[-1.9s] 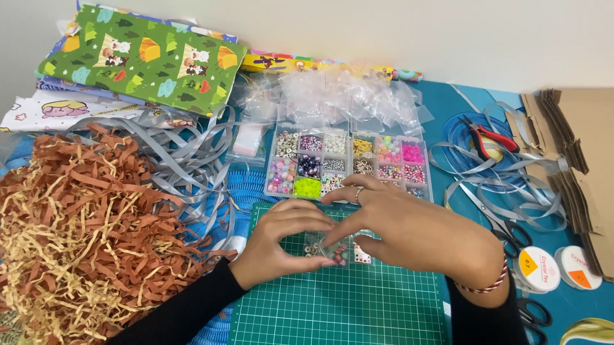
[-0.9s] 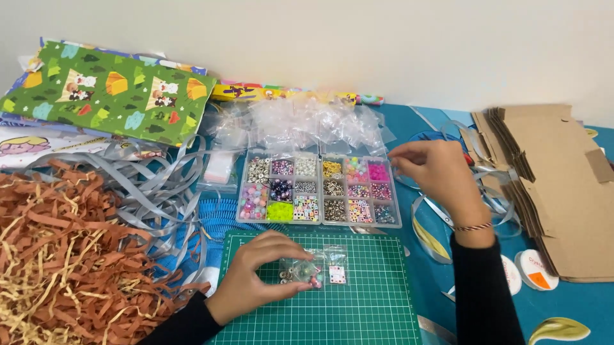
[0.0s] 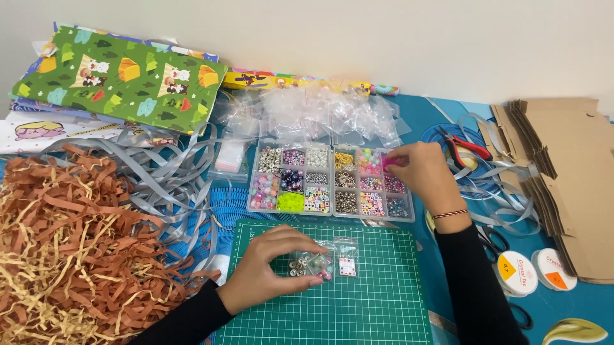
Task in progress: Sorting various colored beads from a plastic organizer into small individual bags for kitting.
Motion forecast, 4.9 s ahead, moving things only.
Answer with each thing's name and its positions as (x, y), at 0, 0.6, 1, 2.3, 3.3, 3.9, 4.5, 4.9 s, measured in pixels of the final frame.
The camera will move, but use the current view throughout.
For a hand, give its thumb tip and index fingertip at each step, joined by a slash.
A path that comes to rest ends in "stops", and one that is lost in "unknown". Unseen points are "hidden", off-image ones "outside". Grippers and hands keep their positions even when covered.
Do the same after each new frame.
small zip bag of hot pink beads: (316, 263) (315, 260) (313, 255) (307, 244) (304, 244) (309, 245) (309, 250) (307, 254)
left hand: (321, 281)/(325, 251) (320, 278)/(323, 248) (317, 270)/(318, 242) (312, 258)/(308, 231) (313, 259)/(308, 230) (312, 258)/(311, 231) (316, 264)/(317, 238) (317, 270)/(317, 240)
right hand: (388, 167)/(387, 161) (387, 162)/(385, 161) (393, 153)/(392, 151) (308, 242)/(302, 240) (302, 234)/(297, 236) (329, 263)/(320, 260) (353, 305)/(346, 300) (318, 263)/(314, 241)

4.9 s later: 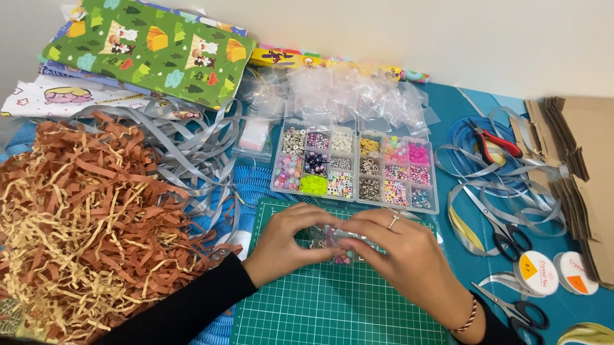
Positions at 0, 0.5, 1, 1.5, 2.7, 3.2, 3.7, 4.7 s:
right hand: (344, 247)/(341, 224) (422, 149)/(418, 149) (414, 153)/(412, 152) (414, 154)/(412, 153) (338, 229)/(328, 227) (343, 231)/(329, 221) (424, 148)/(420, 148) (415, 154)/(415, 150)

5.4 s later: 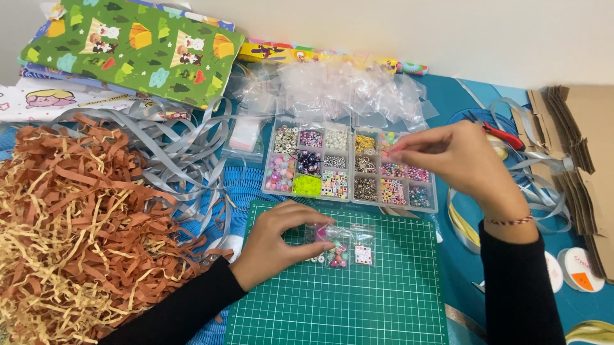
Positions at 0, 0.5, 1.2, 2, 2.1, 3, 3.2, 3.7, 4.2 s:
right hand: (391, 156)/(388, 153) (328, 234)/(321, 234) (331, 228)/(322, 230) (326, 220)/(319, 219) (330, 215)/(323, 215) (430, 145)/(427, 146) (423, 145)/(419, 144) (410, 150)/(410, 144) (409, 147)/(409, 147)

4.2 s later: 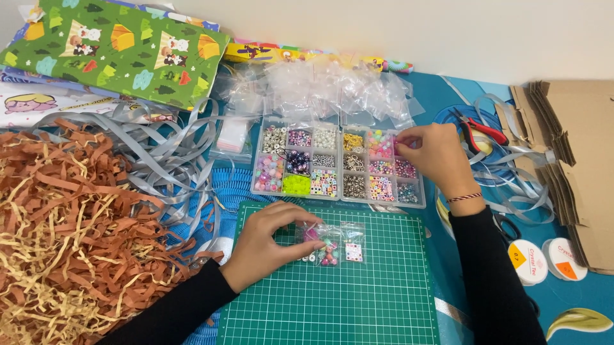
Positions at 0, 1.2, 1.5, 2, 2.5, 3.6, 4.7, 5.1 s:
left hand: (320, 246)/(321, 223) (321, 247)/(317, 221) (321, 247)/(318, 221) (320, 246)/(321, 222) (321, 247)/(321, 222) (321, 246)/(321, 222) (321, 244)/(318, 222) (313, 232)/(316, 221)
right hand: (396, 145)/(396, 144) (319, 234)/(307, 226) (322, 238)/(311, 226) (366, 182)/(357, 173) (396, 149)/(398, 140) (408, 133)/(408, 134) (318, 225)/(306, 221) (321, 235)/(310, 231)

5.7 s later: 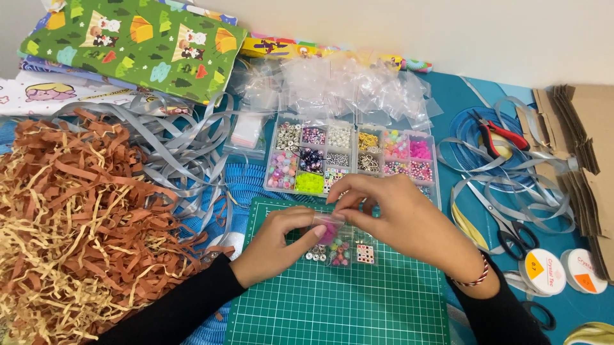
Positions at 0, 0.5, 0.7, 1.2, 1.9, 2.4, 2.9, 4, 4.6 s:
small zip bag of hot pink beads: (326, 231) (315, 223) (310, 209) (308, 218) (314, 236) (325, 264) (334, 264) (332, 259) (338, 244)
small zip bag of pastel round beads: (340, 252) (340, 252) (340, 252) (340, 252) (340, 252) (364, 269) (359, 265) stops
left hand: (324, 228)/(340, 222) (313, 212)/(326, 211) (300, 199)/(321, 195) (311, 208)/(314, 211) (322, 226)/(322, 229) (337, 252)/(335, 262) (339, 250)/(342, 257) (333, 239)/(333, 241) (313, 212)/(320, 207)
right hand: (335, 216)/(328, 200) (329, 220)/(333, 220) (315, 231)/(321, 225) (316, 236)/(314, 239) (322, 250)/(320, 260) (362, 239)/(348, 248) (353, 242)/(350, 243) (345, 250)/(341, 244) (355, 236)/(346, 225)

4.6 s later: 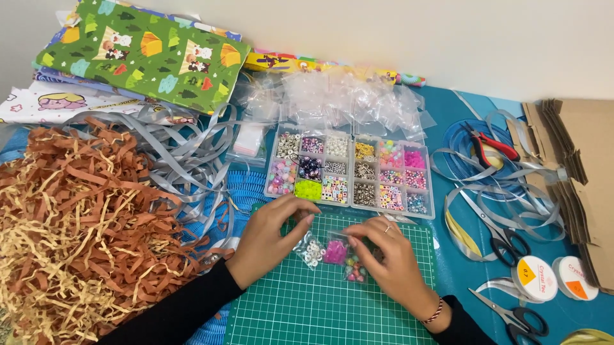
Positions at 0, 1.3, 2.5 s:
small zip bag of hot pink beads: (336, 250) (337, 233) (337, 233)
small zip bag of silver and white beads: (311, 251) (305, 257) (309, 277)
left hand: (312, 218)/(318, 214) (326, 282)/(324, 247) (319, 274)/(298, 273)
right hand: (352, 241)/(343, 231) (372, 251)/(364, 236) (380, 259)/(387, 252)

